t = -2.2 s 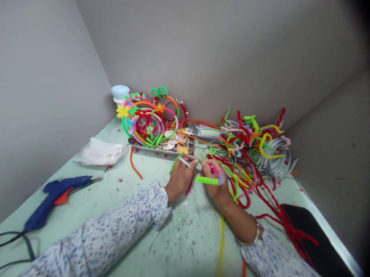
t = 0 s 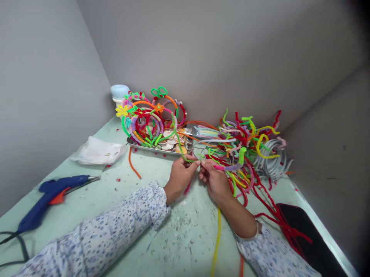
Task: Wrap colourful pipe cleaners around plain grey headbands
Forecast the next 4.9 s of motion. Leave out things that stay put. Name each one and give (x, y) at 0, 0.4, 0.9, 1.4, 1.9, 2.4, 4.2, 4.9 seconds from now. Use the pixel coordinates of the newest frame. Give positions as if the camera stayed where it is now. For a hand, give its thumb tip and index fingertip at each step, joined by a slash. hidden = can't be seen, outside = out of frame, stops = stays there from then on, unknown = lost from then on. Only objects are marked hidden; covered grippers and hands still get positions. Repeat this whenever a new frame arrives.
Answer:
grey headband partly wrapped in green, purple and pink: (215, 157) (208, 163) (200, 166) (204, 163) (220, 155) (220, 154) (209, 161) (206, 164)
light green pipe cleaner: (180, 145) (177, 143) (174, 148) (175, 152) (185, 140) (187, 136) (186, 150) (174, 153)

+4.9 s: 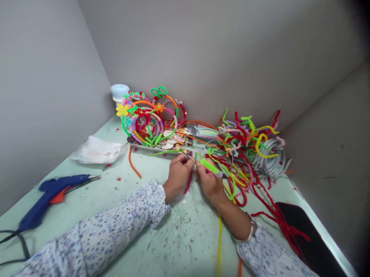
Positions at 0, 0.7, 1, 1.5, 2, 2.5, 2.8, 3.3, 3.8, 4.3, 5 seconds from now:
grey headband partly wrapped in green, purple and pink: (206, 163) (205, 165) (201, 169) (211, 159) (212, 158) (212, 159) (210, 160) (220, 156) (226, 153) (223, 153) (200, 164)
light green pipe cleaner: (174, 152) (172, 154) (171, 158) (183, 149) (189, 151) (188, 150) (188, 150) (193, 139) (192, 149) (184, 145) (181, 146)
left hand: (194, 161)/(194, 163) (194, 160)/(194, 163) (191, 160)/(189, 167) (196, 161)/(194, 158) (191, 162)/(197, 159) (193, 158)/(198, 160) (193, 158)/(197, 160) (193, 160)/(192, 145) (203, 162)/(202, 159) (203, 162)/(203, 160) (199, 158)/(195, 161)
right hand: (197, 164)/(198, 169) (198, 163)/(198, 169) (196, 166)/(196, 170) (200, 164)/(199, 170) (201, 165)/(200, 169) (201, 163)/(200, 168) (200, 162)/(199, 168) (204, 161)/(204, 167) (207, 160)/(209, 165) (204, 161)/(206, 166) (201, 163)/(200, 162)

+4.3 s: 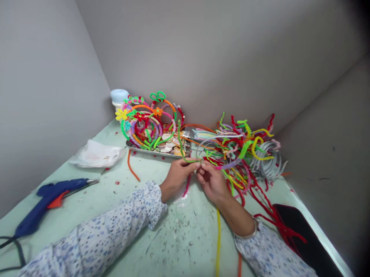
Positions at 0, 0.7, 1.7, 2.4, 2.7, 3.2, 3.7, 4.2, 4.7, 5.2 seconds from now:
grey headband partly wrapped in green, purple and pink: (220, 155) (198, 167) (206, 152) (209, 160) (200, 167) (205, 169) (202, 168) (197, 167) (201, 165) (214, 158)
light green pipe cleaner: (182, 148) (179, 149) (190, 141) (185, 146) (183, 144) (177, 142) (177, 143) (176, 141) (180, 146) (190, 145)
left hand: (201, 165)/(201, 163) (197, 161)/(193, 164) (197, 159)/(196, 163) (199, 161)/(197, 162) (198, 159)/(197, 162) (198, 163)/(196, 166) (195, 164)/(194, 167) (193, 165)/(194, 167) (194, 165)/(195, 166) (197, 163)/(197, 166)
right hand: (202, 164)/(204, 169) (199, 166)/(198, 165) (200, 162)/(202, 164) (202, 164)/(201, 162) (199, 165)/(197, 165) (201, 163)/(199, 168) (199, 164)/(197, 169) (198, 166)/(196, 168) (199, 166)/(197, 170) (202, 164)/(201, 168)

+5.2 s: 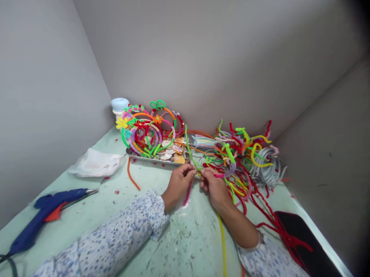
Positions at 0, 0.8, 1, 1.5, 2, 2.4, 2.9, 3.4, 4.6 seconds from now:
grey headband partly wrapped in green, purple and pink: (214, 165) (216, 163) (216, 164) (209, 172) (205, 173) (202, 176) (205, 173) (202, 175) (211, 167)
light green pipe cleaner: (190, 152) (189, 150) (189, 154) (179, 161) (179, 161) (176, 164) (179, 161) (172, 165) (188, 162)
left hand: (198, 171)/(198, 174) (201, 172)/(199, 172) (201, 172)/(197, 172) (197, 172)/(194, 174) (195, 172)/(193, 174) (194, 171)/(193, 173) (195, 169)/(193, 173) (192, 171)/(190, 173) (193, 168)/(194, 175)
right hand: (202, 171)/(201, 175) (202, 172)/(202, 176) (200, 172)/(200, 175) (197, 173)/(197, 177) (197, 174)/(196, 179) (196, 175)/(195, 178) (198, 174)/(198, 181) (195, 177)/(195, 182) (199, 172)/(199, 178)

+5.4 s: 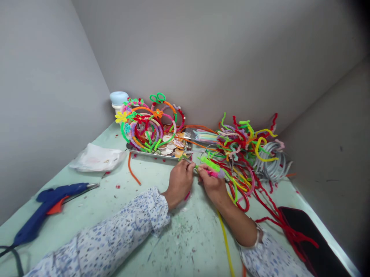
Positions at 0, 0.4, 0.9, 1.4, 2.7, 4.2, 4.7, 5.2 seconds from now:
grey headband partly wrapped in green, purple and pink: (208, 166) (205, 169) (215, 166) (221, 164) (204, 169) (219, 157) (216, 162) (207, 170)
light green pipe cleaner: (186, 158) (183, 160) (198, 159) (191, 163) (175, 148) (192, 143) (186, 145) (182, 154)
right hand: (199, 167)/(199, 171) (199, 169)/(197, 166) (205, 164)/(204, 166) (205, 165)/(205, 168) (200, 169)/(200, 169) (205, 166)/(205, 171) (202, 165)/(201, 169) (199, 169)/(199, 168)

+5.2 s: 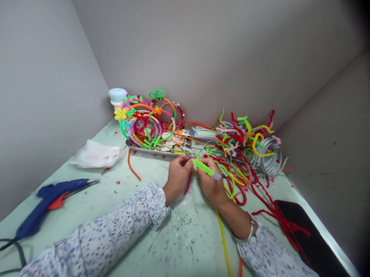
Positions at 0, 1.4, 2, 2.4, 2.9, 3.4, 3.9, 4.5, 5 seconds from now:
grey headband partly wrapped in green, purple and pink: (206, 165) (199, 167) (215, 155) (215, 155) (217, 154) (227, 152) (219, 151) (215, 153) (210, 159)
light green pipe cleaner: (181, 150) (172, 157) (185, 148) (191, 150) (199, 154) (206, 154) (186, 151) (191, 144) (189, 143)
right hand: (198, 164)/(198, 164) (196, 168)/(196, 169) (201, 164)/(200, 168) (202, 165)/(201, 168) (203, 165)/(203, 166) (210, 161)/(212, 165) (206, 164)/(206, 166) (200, 161)/(201, 166) (198, 161)/(198, 165)

